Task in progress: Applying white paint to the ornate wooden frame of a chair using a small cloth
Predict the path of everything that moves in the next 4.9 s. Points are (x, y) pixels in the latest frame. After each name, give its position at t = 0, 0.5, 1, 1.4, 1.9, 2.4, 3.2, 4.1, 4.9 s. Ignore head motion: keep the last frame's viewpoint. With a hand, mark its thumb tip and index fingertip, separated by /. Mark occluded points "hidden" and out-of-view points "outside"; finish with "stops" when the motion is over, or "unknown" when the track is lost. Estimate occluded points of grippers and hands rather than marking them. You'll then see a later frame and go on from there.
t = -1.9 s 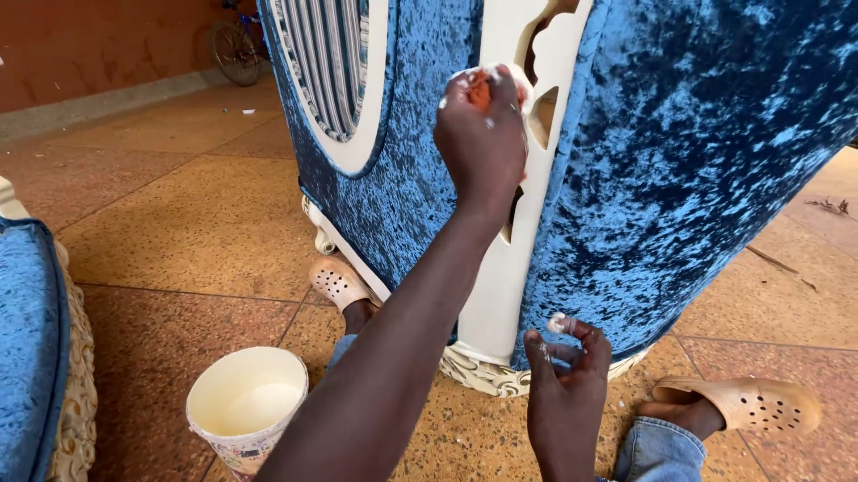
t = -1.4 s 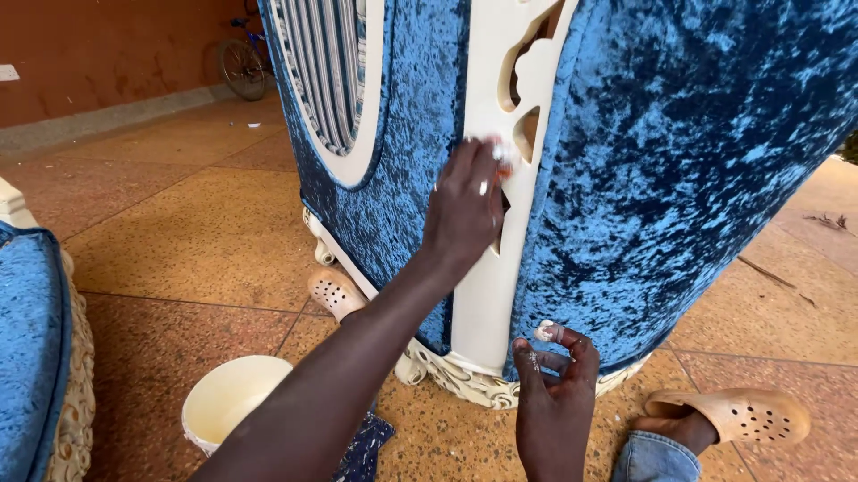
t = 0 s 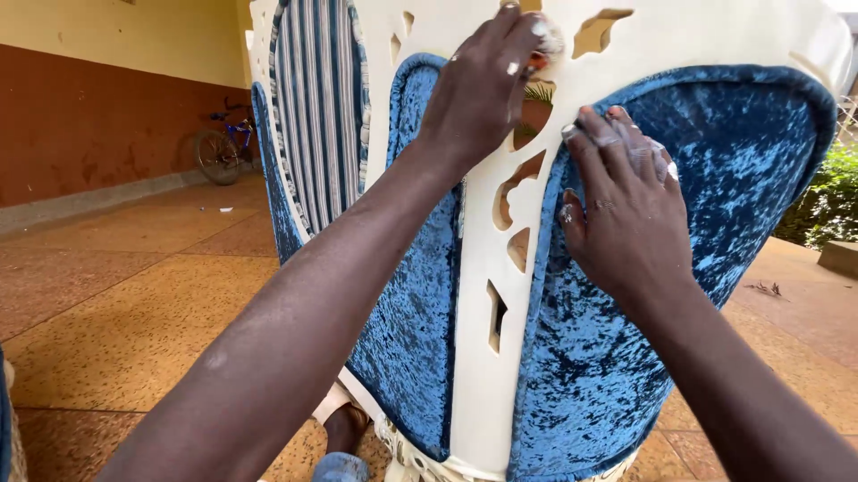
small orange cloth soaked in white paint: (542, 46) (526, 155) (434, 148) (333, 159) (471, 290) (646, 377) (677, 397) (669, 416) (646, 425)
left hand: (521, 67)/(539, 26) (509, 163)/(533, 139) (442, 161)/(446, 151) (333, 149)/(343, 148) (438, 262)/(425, 219) (451, 216)/(426, 215) (457, 138)/(421, 120) (466, 130)/(426, 108) (457, 232)/(426, 217)
right hand: (571, 197)/(577, 134) (603, 192)/(585, 132) (579, 243)/(574, 180) (402, 329)/(421, 248) (451, 284)/(448, 253) (654, 338)/(642, 324) (695, 352)/(667, 340) (671, 376)/(650, 372) (646, 384)/(608, 393)

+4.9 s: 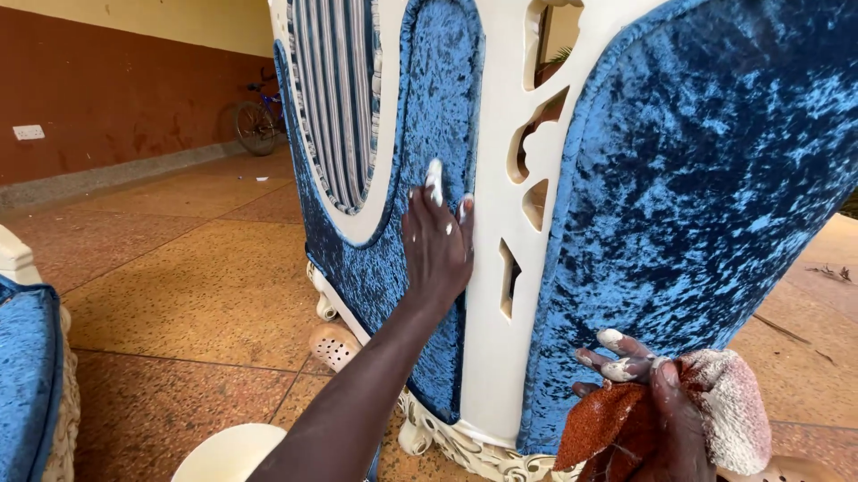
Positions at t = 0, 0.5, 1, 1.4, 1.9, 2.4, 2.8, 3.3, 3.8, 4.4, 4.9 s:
small orange cloth soaked in white paint: (666, 415) (562, 403) (458, 398) (376, 394) (468, 340) (494, 379) outside (265, 453) outside outside (389, 429)
left hand: (468, 202)/(437, 185) (398, 359)/(384, 340) unknown
right hand: (670, 371)/(626, 378) (543, 384)/(536, 362) unknown

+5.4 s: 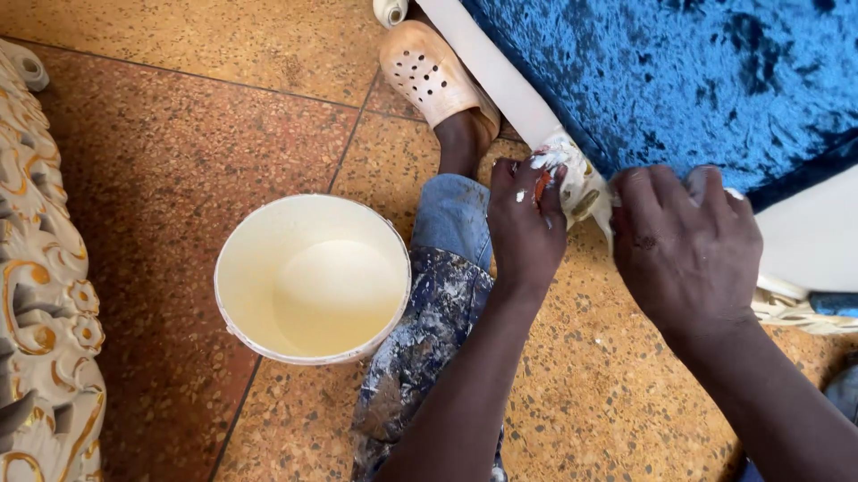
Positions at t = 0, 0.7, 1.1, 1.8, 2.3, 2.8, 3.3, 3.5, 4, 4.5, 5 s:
small orange cloth soaked in white paint: (555, 169) (562, 134) (561, 153) (553, 130) (540, 178) (521, 184) (533, 171) (531, 187) (561, 201) (548, 227) (584, 221)
left hand: (552, 184)/(549, 163) (557, 159)/(553, 134) (590, 206)/(588, 180) (545, 113)/(535, 115) (544, 178)/(537, 177) (544, 185)/(533, 191) (545, 171)/(538, 178) (521, 175)/(520, 184) (572, 191)/(561, 199) (550, 220)/(548, 226) (598, 225)/(585, 204)
right hand: (625, 193)/(636, 196) (633, 173)/(657, 150) (635, 138)/(612, 127) (610, 166)/(627, 141) (579, 327)/(604, 289) (589, 316)/(605, 290) (588, 341)/(601, 311) (588, 340)/(600, 309) (589, 338)/(599, 304) (603, 344)/(614, 313) (608, 350)/(619, 318)

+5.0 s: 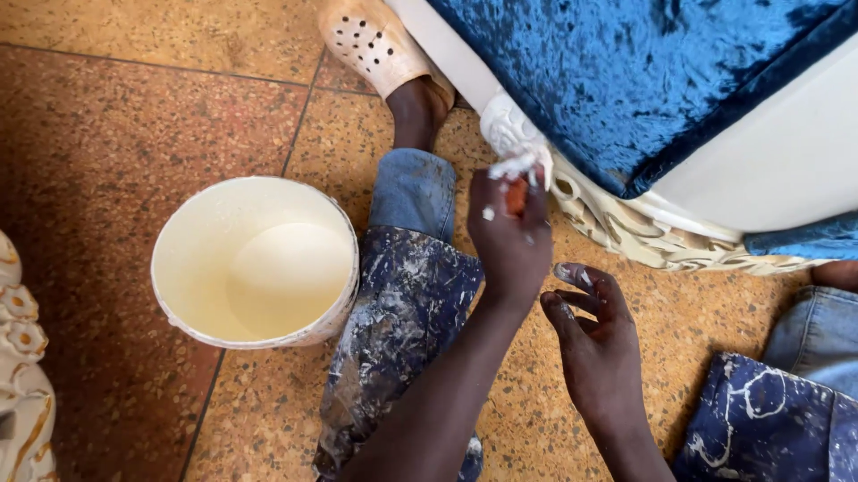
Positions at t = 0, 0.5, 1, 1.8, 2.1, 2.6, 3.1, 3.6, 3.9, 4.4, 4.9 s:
small orange cloth soaked in white paint: (520, 179) (538, 159) (560, 206) (638, 251) (610, 234) (661, 261) (716, 265) (711, 271) (708, 241) (632, 255) (598, 236)
left hand: (534, 183)/(520, 163) (548, 176)/(533, 152) (572, 223)/(571, 195) (646, 262)/(647, 238) (619, 243)/(622, 219) (668, 270)/(671, 252) (712, 281)/(717, 255) (714, 269)/(713, 254) (707, 260)/(718, 244) (627, 265)/(638, 241) (608, 248)/(606, 231)
right hand: (551, 307)/(563, 275) (578, 324)/(591, 294) (613, 345)/(620, 313) (686, 404)/(690, 375) (696, 416)/(698, 388) (689, 408)/(695, 383) (791, 365)/(800, 339) (699, 347)/(725, 308) (693, 343)/(715, 312) (692, 345)/(704, 322) (663, 353)/(679, 323)

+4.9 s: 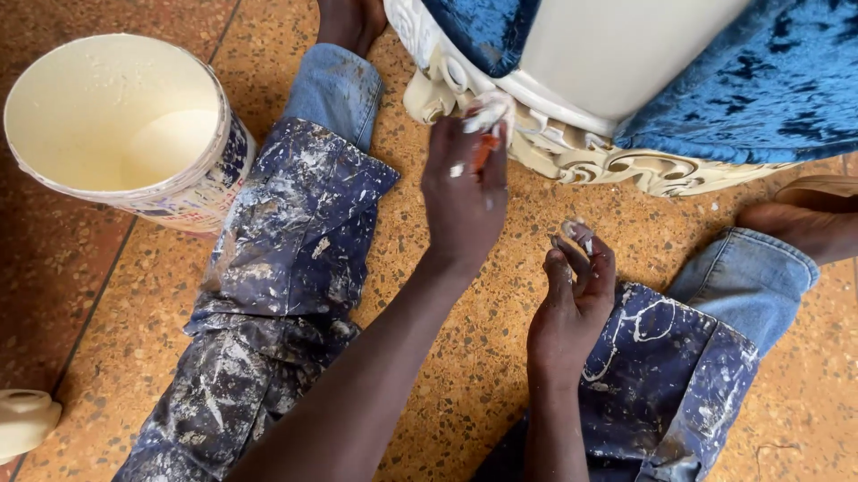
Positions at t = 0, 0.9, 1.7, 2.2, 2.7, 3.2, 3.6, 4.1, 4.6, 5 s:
small orange cloth soaked in white paint: (489, 127) (522, 134) (512, 162) (489, 161) (470, 133) (437, 128) (506, 188) (117, 128) (214, 114) (170, 203)
left hand: (500, 143)/(495, 121) (520, 162)/(527, 136) (528, 161)/(523, 154) (510, 155)/(499, 141) (481, 138)/(471, 120) (457, 134)/(445, 116) (505, 210)/(506, 185) (138, 148)/(54, 67) (211, 127)/(207, 129) (180, 146)/(192, 159)
right hand: (553, 261)/(572, 231) (571, 287)/(582, 267) (536, 291)/(551, 271) (552, 305)/(567, 285) (546, 308)/(561, 291) (507, 309)/(521, 287) (505, 296)/(534, 270) (234, 227)/(254, 185) (218, 251)/(253, 180) (226, 245)/(246, 178)

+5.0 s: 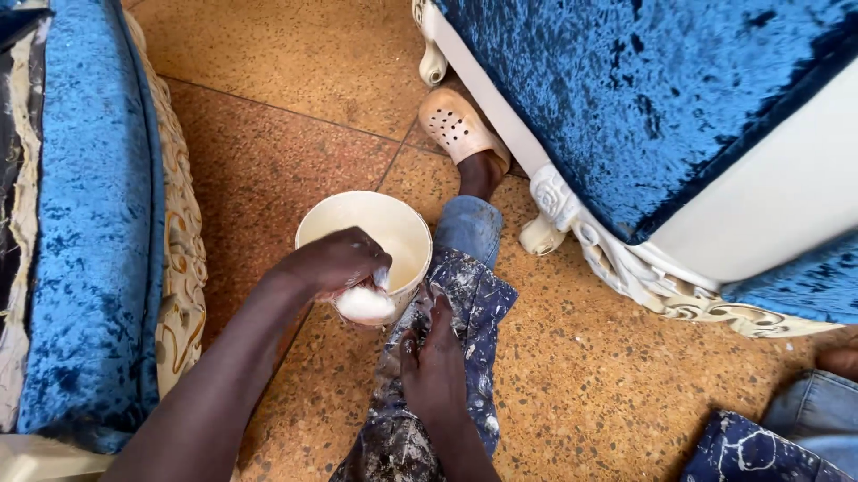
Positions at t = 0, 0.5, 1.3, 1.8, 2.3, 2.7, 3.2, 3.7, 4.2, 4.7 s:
small orange cloth soaked in white paint: (365, 301) (546, 316) (671, 302) (717, 306) (599, 288) (595, 277) (608, 279) (580, 261) (580, 244) (611, 281)
left hand: (384, 261)/(379, 268) (531, 311)/(529, 295) (688, 297)/(687, 305) (724, 305)/(715, 291) (586, 273)/(582, 280) (587, 274)/(580, 272) (622, 274)/(614, 275) (596, 269)/(591, 262) (592, 252)/(581, 244) (622, 287)/(615, 275)
right hand: (411, 339)/(436, 289) (572, 378)/(615, 348) (703, 396)/(746, 382) (707, 399)/(746, 384) (705, 406)/(742, 392) (679, 409)/(710, 393) (684, 412)/(713, 394) (698, 412)/(726, 396) (682, 406)/(706, 389) (670, 409)/(696, 393)

